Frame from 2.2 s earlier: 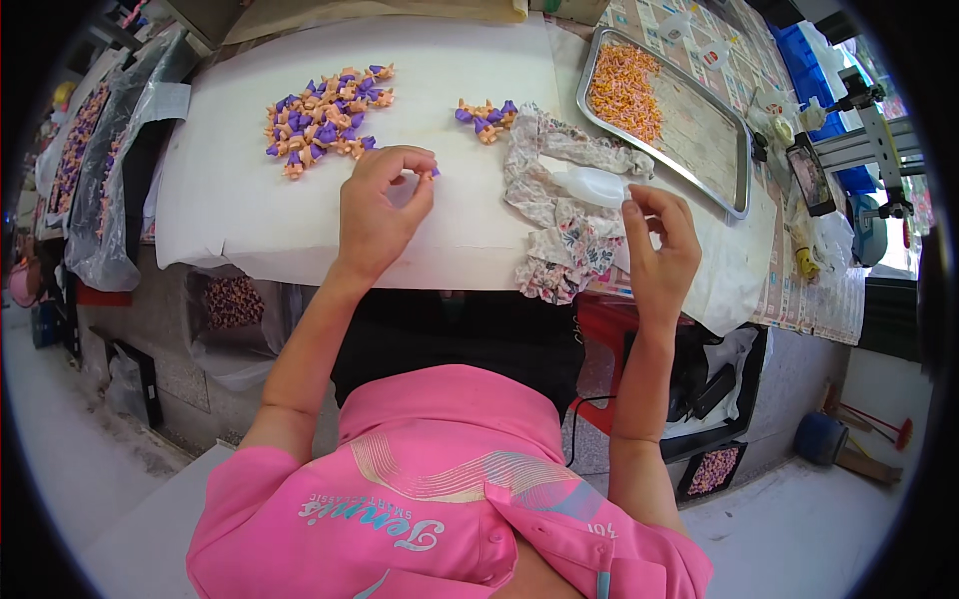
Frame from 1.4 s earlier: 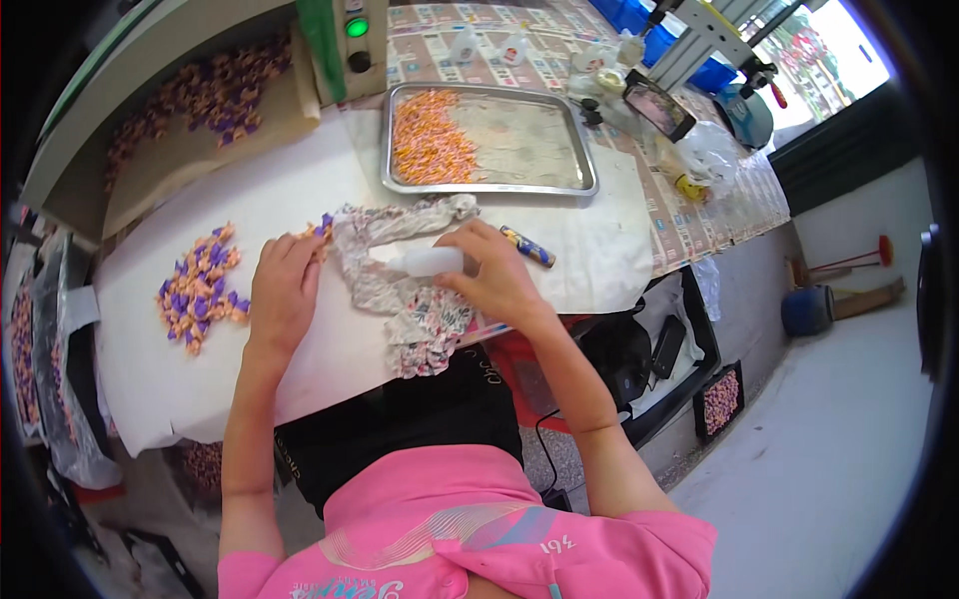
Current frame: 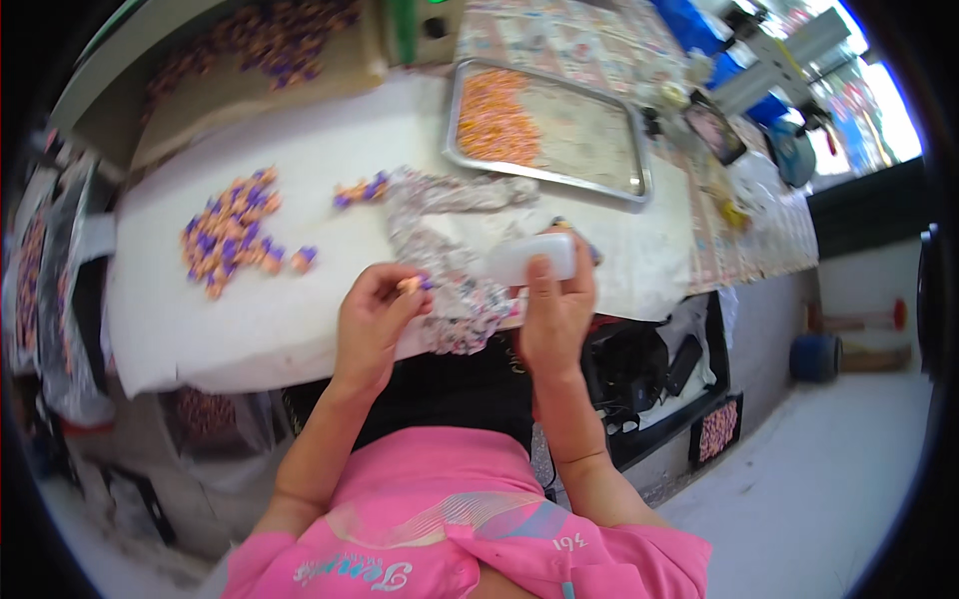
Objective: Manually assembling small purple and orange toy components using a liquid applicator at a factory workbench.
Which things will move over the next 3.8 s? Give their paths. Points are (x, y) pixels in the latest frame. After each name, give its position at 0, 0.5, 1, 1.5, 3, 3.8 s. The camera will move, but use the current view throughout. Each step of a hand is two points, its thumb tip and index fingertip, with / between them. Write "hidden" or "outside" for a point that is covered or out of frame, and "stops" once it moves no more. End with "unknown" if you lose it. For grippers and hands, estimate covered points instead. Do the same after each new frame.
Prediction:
white plastic glue bottle: (530, 259) (516, 286) (512, 285) (512, 285) (476, 234) (477, 229)
purple and peach toy figure: (415, 285) (383, 309) (380, 310) (383, 312) (424, 295) (415, 296)
left hand: (419, 291)/(415, 274) (377, 318)/(377, 300) (377, 318)/(374, 301) (379, 321)/(377, 303) (431, 300)/(421, 280) (417, 302)/(410, 281)
right hand: (536, 254)/(541, 235) (443, 325)/(472, 286) (430, 327)/(460, 289) (437, 328)/(466, 290) (551, 201)/(549, 179) (557, 123)/(558, 118)

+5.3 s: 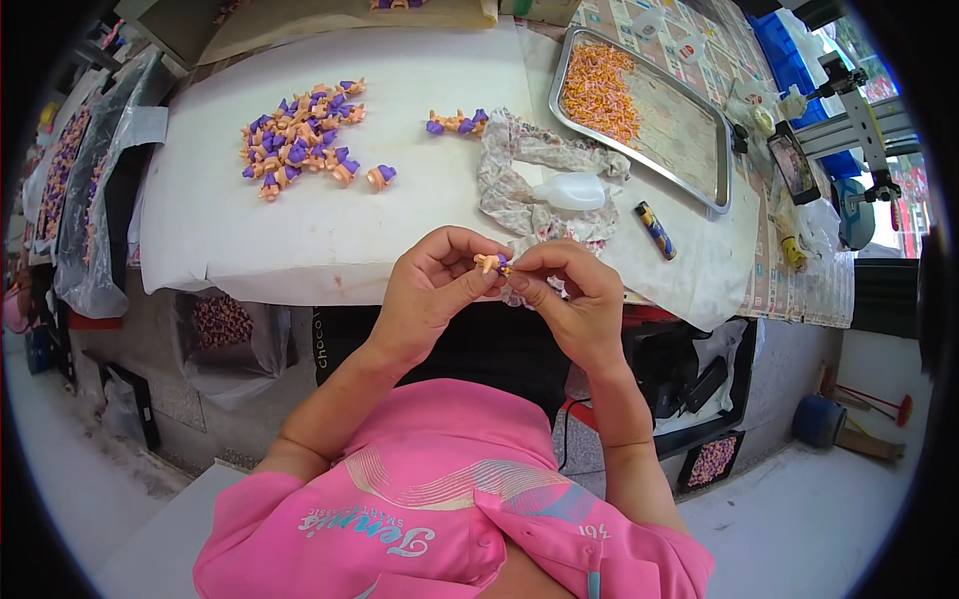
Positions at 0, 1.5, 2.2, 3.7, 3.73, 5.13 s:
white plastic glue bottle: (571, 192) (571, 192) (571, 192) (571, 192) (571, 192) (611, 212)
purple and peach toy figure: (491, 264) (507, 291) (503, 288) (398, 185) (394, 180) hidden
purple and peach toy figure: (478, 120) (478, 120) (478, 120) (478, 120) (478, 120) (446, 159)
tiny orange toy part: (508, 271) (516, 296) (509, 295) hidden hidden hidden
left hand: (492, 267)/(494, 250) (503, 303)/(509, 287) (502, 301)/(507, 281) (421, 204)/(422, 192) (412, 195)/(414, 182) (531, 144)/(547, 135)
right hand: (514, 282)/(520, 265) (520, 305)/(541, 291) (520, 300)/(530, 279) (593, 203)/(599, 189) (593, 201)/(600, 184) (664, 217)/(685, 189)

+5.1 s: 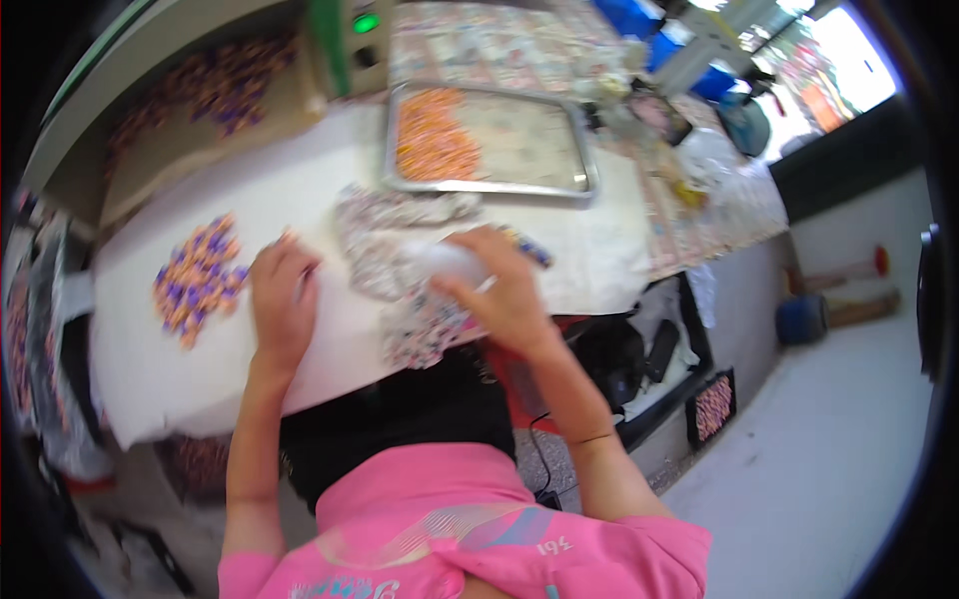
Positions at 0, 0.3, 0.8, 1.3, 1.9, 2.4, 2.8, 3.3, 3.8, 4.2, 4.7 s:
white plastic glue bottle: (453, 265) (442, 309) (439, 332) (433, 337) (437, 334) (449, 328) (434, 277) (429, 245) stops
purple and peach toy figure: (304, 271) (346, 307) (318, 344) (311, 356) (311, 358) (314, 359) (317, 351) (329, 341) (321, 346) (344, 333) (367, 329)
left hand: (308, 272)/(313, 262) (350, 305)/(348, 291) (312, 353)/(310, 337) (301, 363)/(301, 350) (302, 367)/(300, 352) (306, 366)/(304, 352) (312, 359)/(309, 344) (323, 347)/(321, 336) (317, 355)/(310, 338) (345, 343)/(337, 326) (366, 336)/(357, 319)
right hand: (440, 283)/(451, 245) (454, 321)/(467, 275) (365, 377)/(384, 340) (344, 390)/(366, 356) (339, 393)/(362, 359) (350, 388)/(371, 357) (386, 314)/(397, 291) (420, 217)/(417, 202) (426, 172)/(432, 163) (440, 161)/(446, 158) (485, 136)/(483, 129)

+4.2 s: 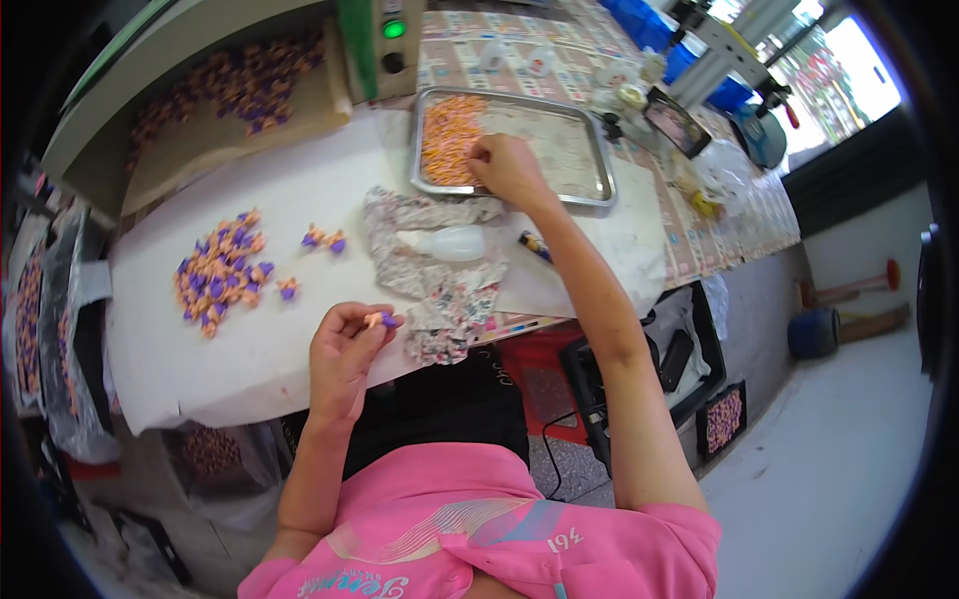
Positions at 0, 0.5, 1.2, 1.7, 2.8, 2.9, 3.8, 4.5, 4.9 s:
purple and peach toy figure: (381, 319) (408, 314) (353, 354) (353, 371) (374, 378) (374, 378) (367, 380) (278, 347) (252, 327)
tiny orange toy part: hidden (511, 135) (371, 351) (369, 369) (383, 380) (383, 380) (378, 382) hidden hidden
left hand: (383, 327)/(375, 311) (405, 321)/(396, 305) (356, 355)/(354, 341) (359, 374)/(356, 358) (379, 387)/(374, 374) (379, 388)/(375, 374) (374, 387)/(367, 378) (287, 346)/(282, 335) (260, 320)/(257, 309)
right hand: (473, 163)/(478, 160) (516, 141)/(514, 134) (382, 354)/(376, 344) (377, 373)/(375, 365) (391, 382)/(397, 364) (391, 383)/(398, 365) (385, 382)/(382, 353) (415, 309)/(415, 289) (419, 281)/(421, 250)

